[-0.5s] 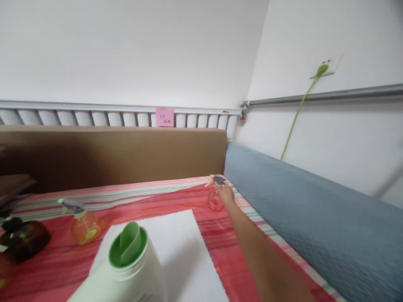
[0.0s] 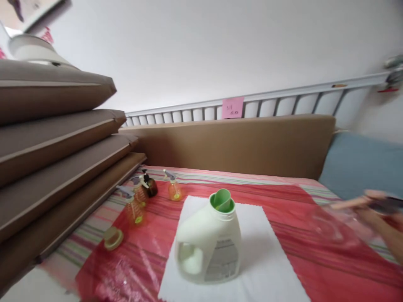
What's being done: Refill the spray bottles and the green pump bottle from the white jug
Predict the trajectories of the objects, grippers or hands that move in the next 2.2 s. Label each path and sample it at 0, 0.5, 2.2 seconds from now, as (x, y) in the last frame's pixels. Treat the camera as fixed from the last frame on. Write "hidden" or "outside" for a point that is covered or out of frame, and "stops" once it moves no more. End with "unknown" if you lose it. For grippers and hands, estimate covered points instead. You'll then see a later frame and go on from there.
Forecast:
clear pink spray bottle: (293, 251) outside hidden

